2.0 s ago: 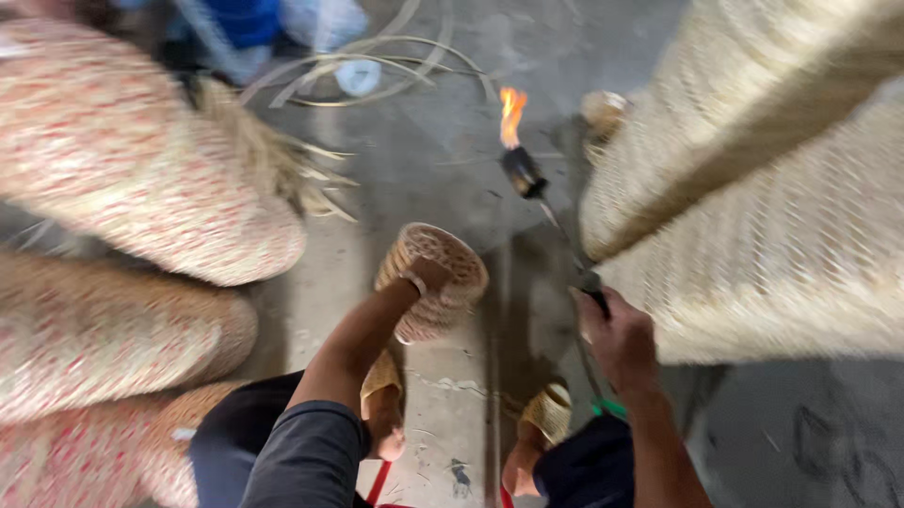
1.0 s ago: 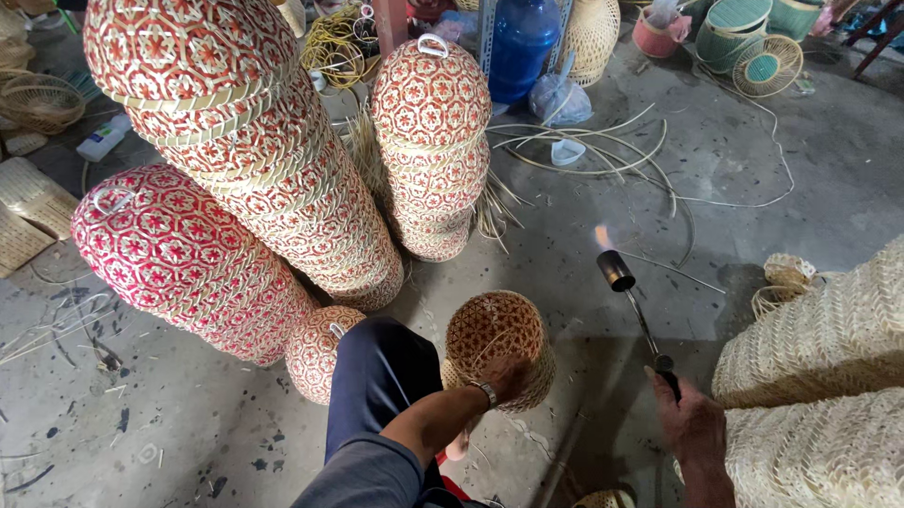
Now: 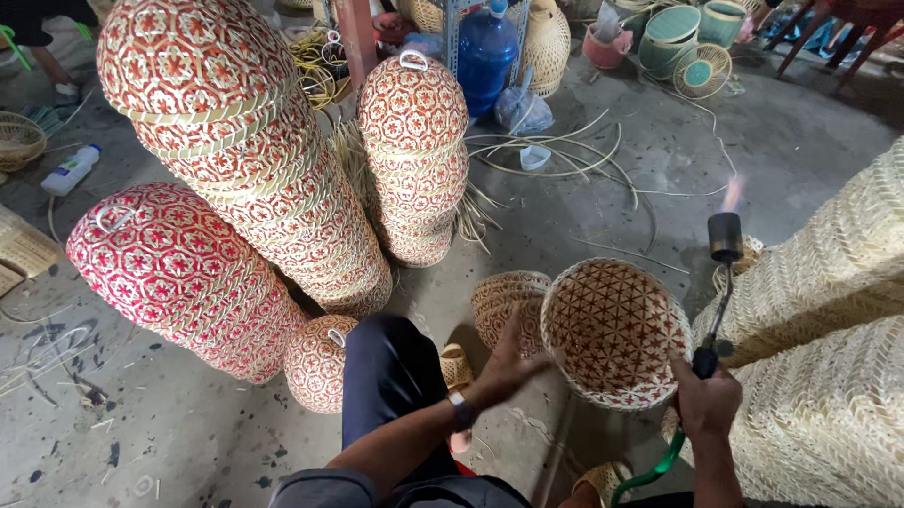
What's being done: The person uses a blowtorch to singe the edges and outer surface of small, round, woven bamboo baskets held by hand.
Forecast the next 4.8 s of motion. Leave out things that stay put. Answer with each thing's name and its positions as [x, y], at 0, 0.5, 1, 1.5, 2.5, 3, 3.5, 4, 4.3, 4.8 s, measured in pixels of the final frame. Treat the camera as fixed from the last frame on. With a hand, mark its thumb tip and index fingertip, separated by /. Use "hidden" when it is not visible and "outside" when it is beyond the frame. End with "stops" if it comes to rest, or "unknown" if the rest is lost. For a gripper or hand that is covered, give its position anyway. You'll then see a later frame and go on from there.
gas blowtorch: [725, 294] [639, 268] [619, 258] [595, 267] [668, 271] [662, 282] [644, 294] [580, 312] [587, 313] [610, 290]
small round woven basket: [614, 333] [538, 263] [543, 234] [534, 225] [556, 281] [586, 357] [563, 317] [517, 237] [499, 205] [508, 204]
left hand: [559, 358]/[517, 294] [507, 293]/[496, 271] [502, 266]/[491, 236] [498, 267]/[488, 238] [531, 329]/[533, 306] [522, 306]/[520, 283] [508, 322]/[512, 319] [486, 284]/[478, 268] [477, 261]/[466, 249] [478, 256]/[473, 242]
right hand: [674, 355]/[685, 379] [642, 341]/[648, 340] [628, 327]/[635, 325] [608, 323]/[617, 320] [625, 328]/[634, 349] [656, 352]/[667, 358] [648, 361]/[650, 372] [603, 373]/[606, 374] [611, 380]/[617, 375] [627, 353]/[634, 353]

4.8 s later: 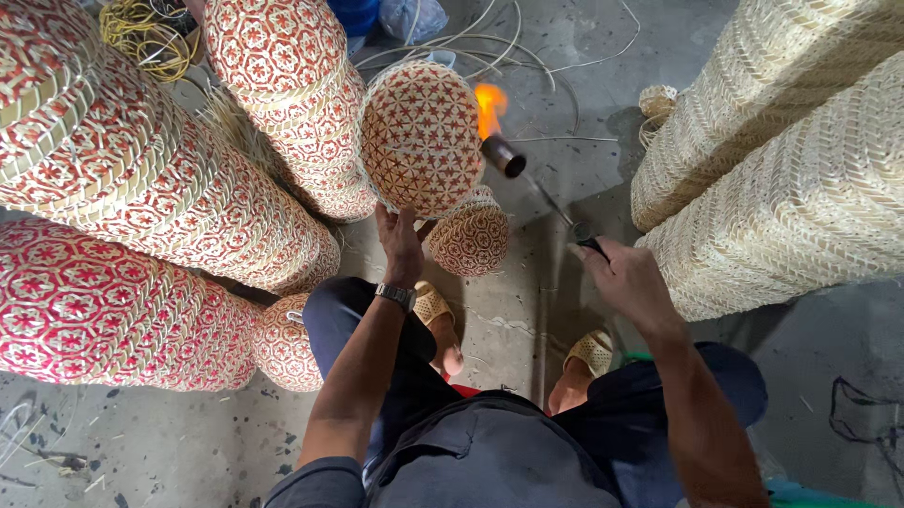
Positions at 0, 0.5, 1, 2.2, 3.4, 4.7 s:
gas blowtorch: [545, 196] [559, 180] [507, 213] [586, 184] [582, 195] [529, 208]
small round woven basket: [420, 140] [452, 153] [472, 167] [517, 249] [415, 162] [417, 159]
left hand: [408, 205]/[399, 192] [422, 209]/[421, 190] [435, 208]/[435, 190] [514, 316]/[510, 303] [340, 160]/[353, 159] [412, 188]/[404, 170]
right hand: [577, 254]/[585, 251] [590, 233]/[596, 234] [551, 250]/[554, 250] [584, 247]/[598, 256] [627, 267]/[626, 271] [583, 273]/[577, 265]

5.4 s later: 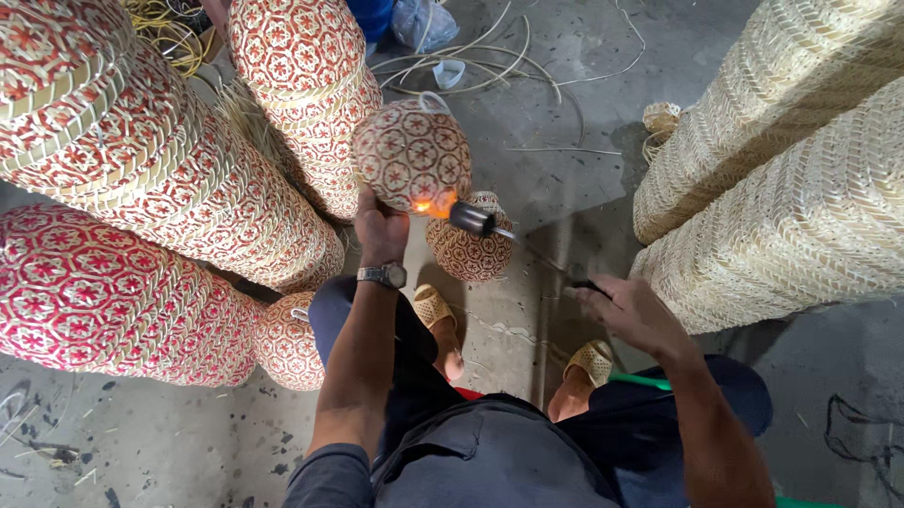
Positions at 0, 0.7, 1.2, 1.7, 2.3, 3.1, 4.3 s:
gas blowtorch: [531, 251] [536, 201] [670, 176] [639, 146] [640, 169] [619, 167] [633, 160]
small round woven basket: [411, 157] [450, 183] [374, 170] [297, 314] [296, 334] [303, 342] [313, 346]
left hand: [363, 181]/[373, 166] [386, 168]/[426, 163] [344, 186]/[349, 178] [259, 341]/[256, 325] [269, 381]/[262, 366] [342, 337]/[289, 332] [338, 335]/[328, 322]
right hand: [585, 291]/[577, 292] [605, 255]/[594, 252] [702, 243]/[698, 275] [662, 201]/[670, 232] [672, 225]/[680, 252] [638, 212]/[650, 234] [649, 194]/[655, 215]

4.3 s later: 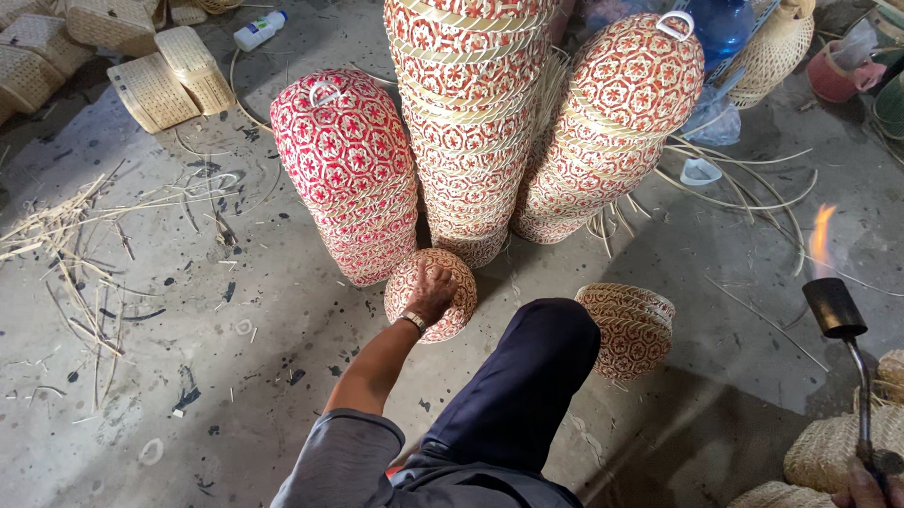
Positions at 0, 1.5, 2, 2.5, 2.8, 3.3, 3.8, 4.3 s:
gas blowtorch: [862, 384] [888, 468] [870, 443] [863, 387] [893, 385] outside [836, 378] [780, 375]
small round woven basket: [429, 292] [429, 276] [425, 274] [416, 282] stops
small round woven basket: hidden hidden hidden hidden hidden [636, 276] [600, 306] [572, 346]
short stack of nested woven baskets: [629, 329] [629, 329] [629, 329] [629, 329] [629, 329] [628, 309] [594, 334] [588, 372]
left hand: [451, 299]/[452, 284] [444, 284]/[440, 256] [423, 266]/[417, 244] [450, 257]/[429, 223] [596, 267]/[599, 234] [624, 309]/[635, 279] [599, 327]/[596, 321] [590, 384]/[583, 391]
right hand: [855, 429]/[840, 451] [889, 492]/outside [868, 487]/outside [848, 455]/[830, 483] [867, 457]/[850, 477] [884, 442]/[866, 460] [817, 433]/[813, 446] [773, 433]/[771, 441]

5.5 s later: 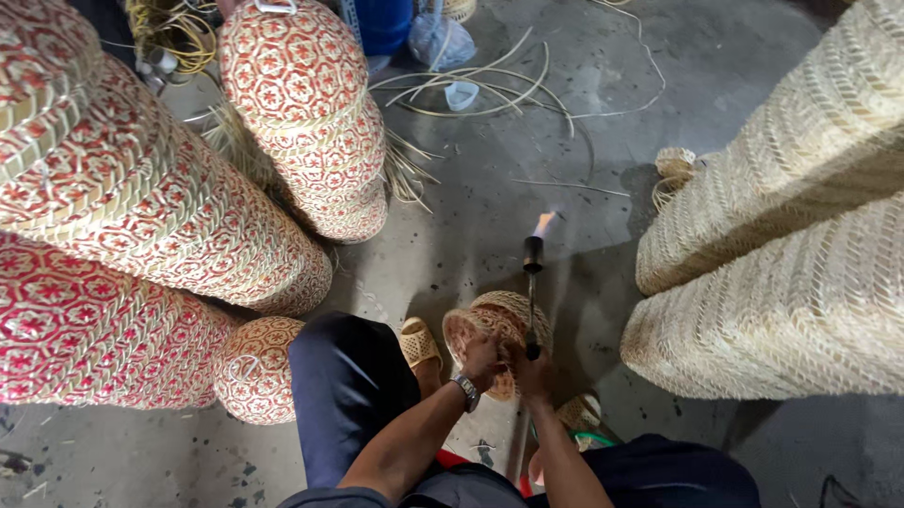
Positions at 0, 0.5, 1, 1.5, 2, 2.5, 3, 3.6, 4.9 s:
gas blowtorch: [533, 301] [567, 293] [563, 284] [571, 293] [569, 294] [551, 310] [558, 306] [555, 271] [572, 312]
small round woven basket: [477, 343] [469, 270] [420, 228] [405, 224] [402, 201] [407, 192] [405, 192] [440, 216] [427, 199]
short stack of nested woven baskets: [506, 336] [520, 347] [520, 417] stops
left hand: [500, 325]/[507, 338] [465, 291]/[468, 277] [369, 205]/[362, 232] [324, 199]/[340, 205] [313, 200]/[349, 186] [328, 207]/[359, 190] [335, 205]/[345, 192] [402, 237]/[411, 245] [355, 218]/[370, 204]
right hand: [513, 340]/[523, 353] [556, 336]/[570, 352] [615, 346]/[619, 356] [623, 357]/[632, 375] [619, 364]/[626, 382] [592, 377]/[586, 370] [608, 370]/[605, 373] [604, 338]/[605, 328] [621, 364]/[625, 385]

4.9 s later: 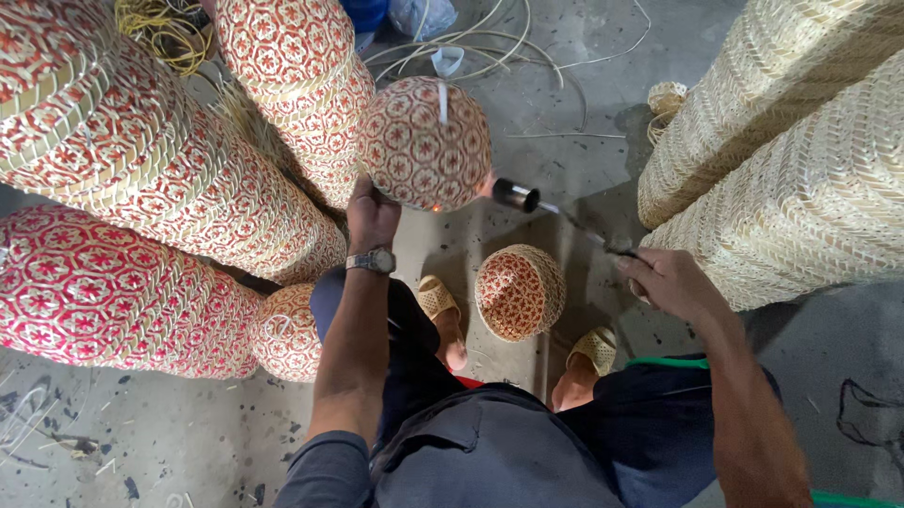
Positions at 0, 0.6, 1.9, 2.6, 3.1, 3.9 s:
gas blowtorch: [572, 223] [604, 163] [606, 132] [538, 228] [545, 226] [566, 208]
small round woven basket: [425, 144] [428, 148] [532, 221] [489, 191] [442, 134] [433, 128]
left hand: [362, 169]/[373, 155] [444, 187]/[443, 175] [530, 273]/[527, 234] [450, 226]/[443, 219] [422, 197]/[406, 183] [405, 185]/[403, 173]
right hand: [621, 261]/[628, 282] [651, 223]/[661, 249] [600, 211]/[605, 220] [577, 277]/[583, 273] [573, 269]/[587, 270] [597, 261]/[598, 258]

